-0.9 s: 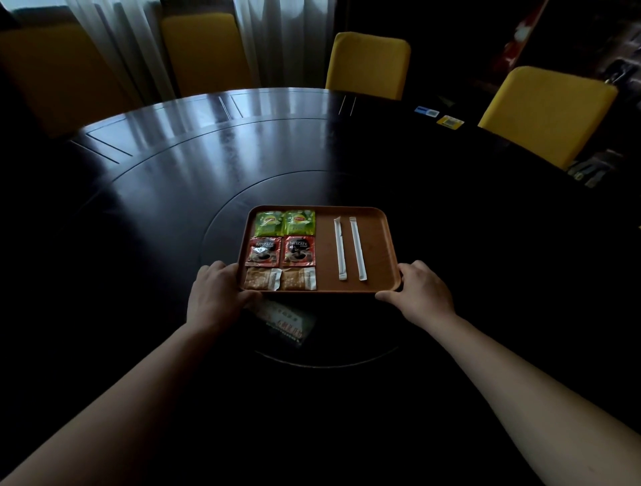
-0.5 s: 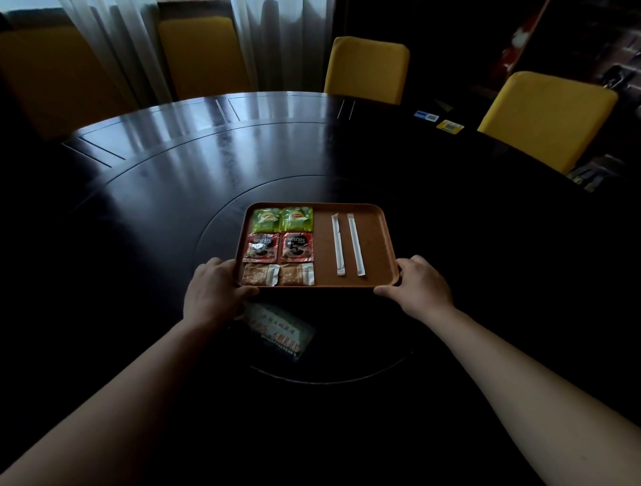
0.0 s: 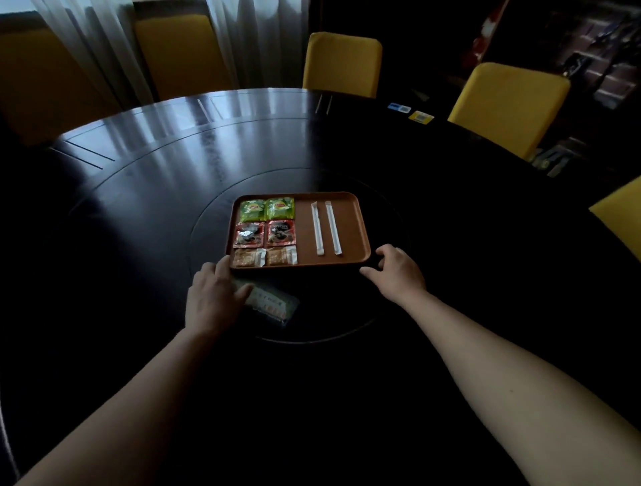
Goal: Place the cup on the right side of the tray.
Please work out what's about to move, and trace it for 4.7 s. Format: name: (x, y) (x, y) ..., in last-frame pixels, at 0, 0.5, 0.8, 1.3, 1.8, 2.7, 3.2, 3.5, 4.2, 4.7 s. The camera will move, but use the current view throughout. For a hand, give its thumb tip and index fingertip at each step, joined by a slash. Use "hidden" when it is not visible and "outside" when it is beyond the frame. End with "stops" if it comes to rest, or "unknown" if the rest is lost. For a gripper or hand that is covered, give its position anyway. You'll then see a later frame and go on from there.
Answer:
black cup with white interior: hidden outside outside outside outside outside outside outside (527, 453) (450, 293)
left hand: (249, 288)/(230, 262) outside outside outside outside outside outside outside/(337, 453) (344, 406)/(326, 366) (326, 394)/(311, 365)
right hand: (360, 268)/(378, 254) outside outside outside outside outside outside outside outside (451, 309)/(460, 322)

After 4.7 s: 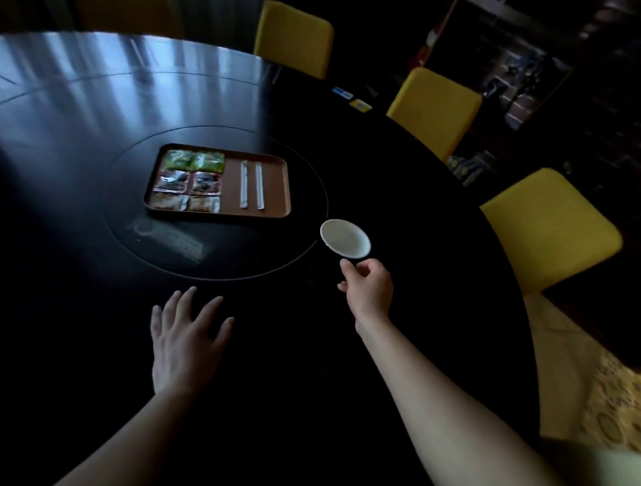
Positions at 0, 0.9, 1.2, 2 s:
black cup with white interior: (345, 243) (316, 196) (312, 186) (309, 180)
left hand: (230, 322)/(220, 299) (210, 270)/(201, 246) stops
right hand: (344, 256)/(350, 267) (317, 211)/(324, 219) (312, 198)/(320, 209) (308, 193)/(317, 202)

